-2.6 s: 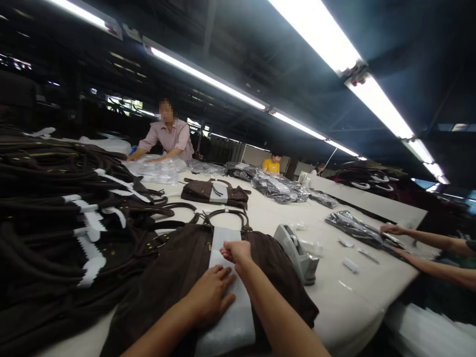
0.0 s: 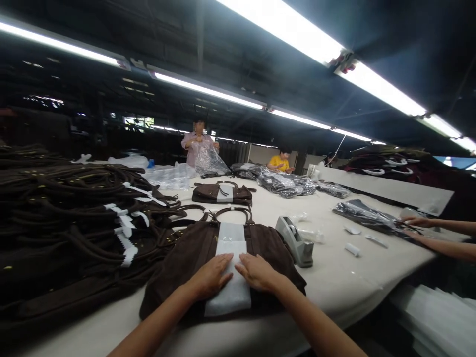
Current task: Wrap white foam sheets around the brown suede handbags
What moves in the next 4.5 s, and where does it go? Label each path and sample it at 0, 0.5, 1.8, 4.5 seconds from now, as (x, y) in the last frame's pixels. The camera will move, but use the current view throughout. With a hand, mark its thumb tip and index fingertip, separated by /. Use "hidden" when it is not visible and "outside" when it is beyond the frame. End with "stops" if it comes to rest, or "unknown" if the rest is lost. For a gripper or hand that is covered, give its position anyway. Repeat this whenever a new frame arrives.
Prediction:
brown suede handbag wrapped in white foam: (225, 266) (228, 269) (225, 258) (223, 222)
left hand: (230, 277)/(235, 260) (246, 284)/(241, 262) (181, 234)/(175, 239) (196, 179)/(198, 188)
right hand: (237, 269)/(238, 258) (253, 271)/(257, 255) (276, 248)/(274, 242) (298, 238)/(280, 231)

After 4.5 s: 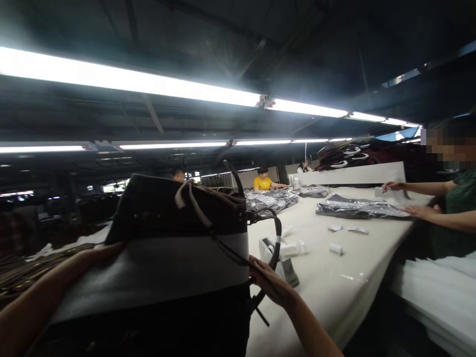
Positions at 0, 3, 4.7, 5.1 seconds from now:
brown suede handbag wrapped in white foam: (167, 278) (199, 233) (207, 231) (207, 231)
left hand: (133, 246)/(140, 252) (194, 241)/(196, 243) outside outside
right hand: (250, 264)/(239, 262) (215, 239)/(214, 232) (179, 292)/(187, 272) (168, 283)/(169, 261)

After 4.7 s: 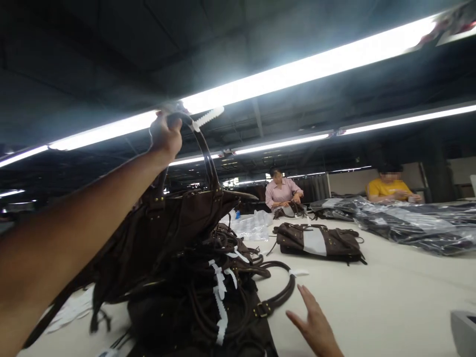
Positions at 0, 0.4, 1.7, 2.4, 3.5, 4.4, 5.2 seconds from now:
brown suede handbag: (152, 243) (168, 326) outside outside outside outside outside
left hand: (179, 120)/(178, 120) (174, 82)/(177, 94) (252, 352)/(248, 336) outside outside outside outside
right hand: (294, 309)/(300, 287) (317, 329)/(297, 278) outside outside outside unknown

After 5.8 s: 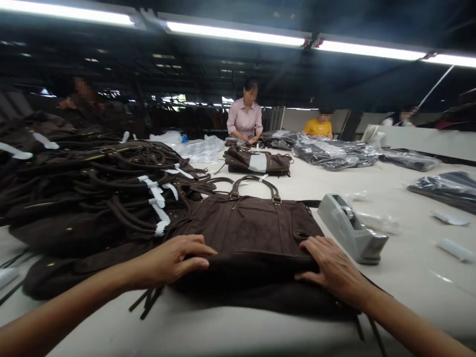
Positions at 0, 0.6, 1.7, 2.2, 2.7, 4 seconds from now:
brown suede handbag: (253, 248) (252, 249) (243, 241) (253, 243) (248, 242) (246, 247)
right hand: (297, 273)/(299, 253) (297, 278)/(297, 256) (330, 286)/(321, 283) (329, 301)/(304, 278) (338, 301)/(324, 263) (322, 317)/(312, 314)

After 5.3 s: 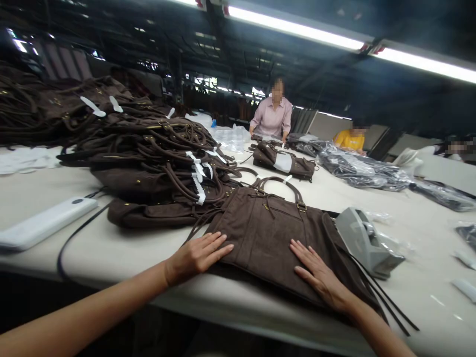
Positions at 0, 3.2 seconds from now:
brown suede handbag: (275, 238) (268, 227)
left hand: (214, 253)/(232, 248) (238, 222)/(232, 208)
right hand: (295, 269)/(288, 246) (271, 238)/(267, 229)

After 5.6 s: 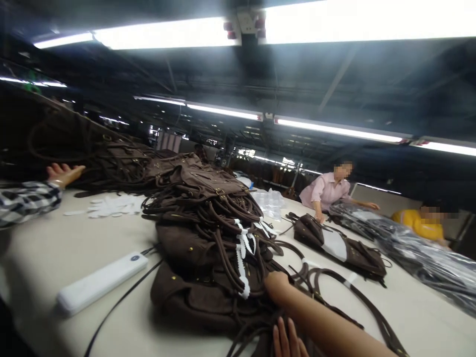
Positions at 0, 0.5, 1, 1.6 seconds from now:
brown suede handbag: (320, 337) outside outside outside

